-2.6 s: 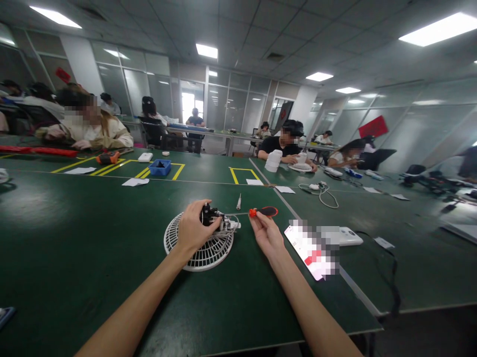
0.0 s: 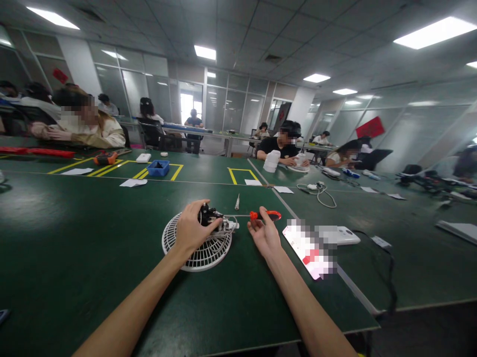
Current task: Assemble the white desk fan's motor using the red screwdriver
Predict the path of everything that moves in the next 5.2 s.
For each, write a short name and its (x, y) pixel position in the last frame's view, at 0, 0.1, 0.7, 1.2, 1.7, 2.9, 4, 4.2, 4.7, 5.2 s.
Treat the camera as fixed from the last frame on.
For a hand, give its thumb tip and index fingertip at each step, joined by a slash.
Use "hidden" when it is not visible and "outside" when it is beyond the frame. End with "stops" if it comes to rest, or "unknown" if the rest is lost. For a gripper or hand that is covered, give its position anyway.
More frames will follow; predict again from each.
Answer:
right hand: (257, 206)/(261, 210) (257, 207)/(261, 211) (257, 207)/(259, 213) (259, 208)/(259, 212) (257, 213)/(260, 211) (266, 206)/(262, 207) (261, 219)/(264, 211) (261, 211)/(263, 214) (257, 212)/(263, 210) (258, 215)/(262, 210)

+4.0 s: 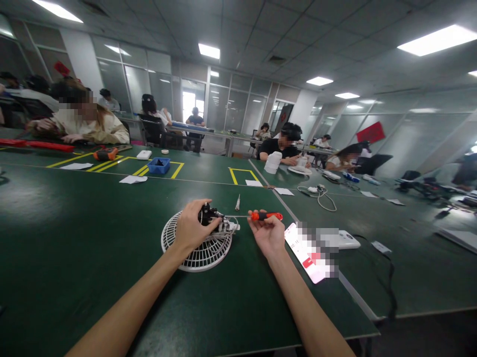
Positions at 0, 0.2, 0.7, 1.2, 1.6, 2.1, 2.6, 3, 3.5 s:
red and black screwdriver: (256, 216) (255, 216) (253, 214) (254, 215) (253, 217) (255, 218) (256, 225) (253, 230) (249, 230)
left hand: (217, 216)/(210, 201) (217, 216)/(210, 201) (217, 216)/(210, 202) (217, 216)/(210, 202) (218, 216)/(210, 202) (217, 216)/(211, 201) (217, 216)/(211, 201) (215, 217)/(212, 202) (195, 214)/(194, 200)
right hand: (263, 220)/(266, 212) (262, 212)/(264, 215) (259, 213)/(264, 211) (259, 216)/(263, 211) (257, 210)/(262, 214) (262, 209)/(264, 216) (249, 215)/(252, 217) (247, 223)/(252, 211) (245, 225)/(244, 212)

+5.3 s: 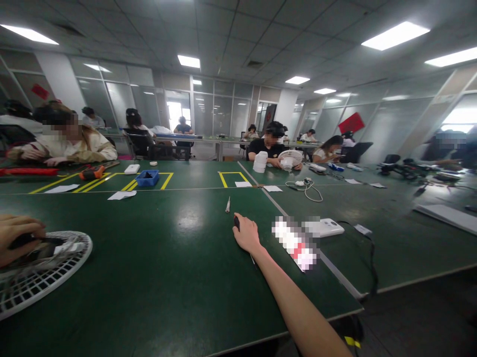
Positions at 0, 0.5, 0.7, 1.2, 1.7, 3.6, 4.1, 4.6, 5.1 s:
white fan grille with black motor: hidden hidden hidden (36, 263) (36, 263) hidden (189, 233) (201, 232) (200, 231)
right hand: (236, 227)/(234, 214) (236, 227)/(235, 214) (236, 226)/(235, 214) (235, 227)/(234, 214) (233, 226)/(231, 215) (231, 227)/(231, 228) (234, 225)/(234, 227) (234, 216)/(236, 218) (220, 222)/(218, 224)

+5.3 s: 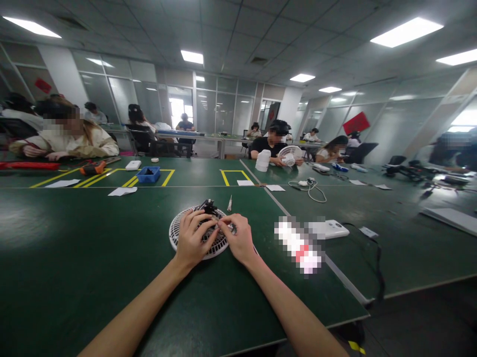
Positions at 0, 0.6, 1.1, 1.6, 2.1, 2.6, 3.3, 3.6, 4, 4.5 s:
red and black screwdriver: (243, 228) (243, 228) (244, 227) (245, 227) (247, 223) (246, 214) stops
left hand: (214, 228)/(217, 223) (212, 226)/(215, 224) (208, 229)/(210, 232) (209, 226)/(210, 228) (211, 226)/(211, 226) (210, 225)/(211, 225) (208, 226)/(209, 225) (207, 225)/(210, 224) (205, 222)/(209, 219) (209, 224)/(210, 211)
right hand: (220, 222)/(218, 225) (219, 224)/(215, 225) (240, 215)/(238, 209) (242, 228)/(245, 216) (241, 209)/(242, 203) (247, 203)/(257, 208) (248, 203)/(261, 206) (247, 204)/(261, 207) (253, 205)/(258, 206) (251, 205)/(259, 209)

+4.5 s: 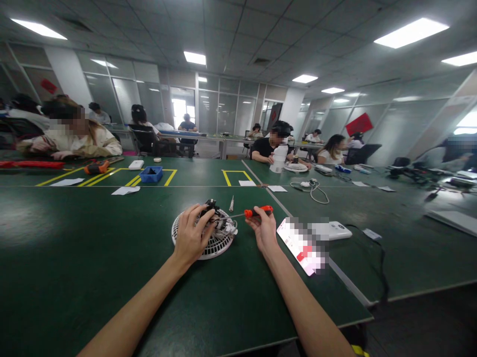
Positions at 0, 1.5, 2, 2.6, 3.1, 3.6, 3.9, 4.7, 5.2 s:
white fan grille with black motor: (204, 230) (199, 238) stops
left hand: (211, 223)/(212, 210) (212, 219)/(199, 206) stops

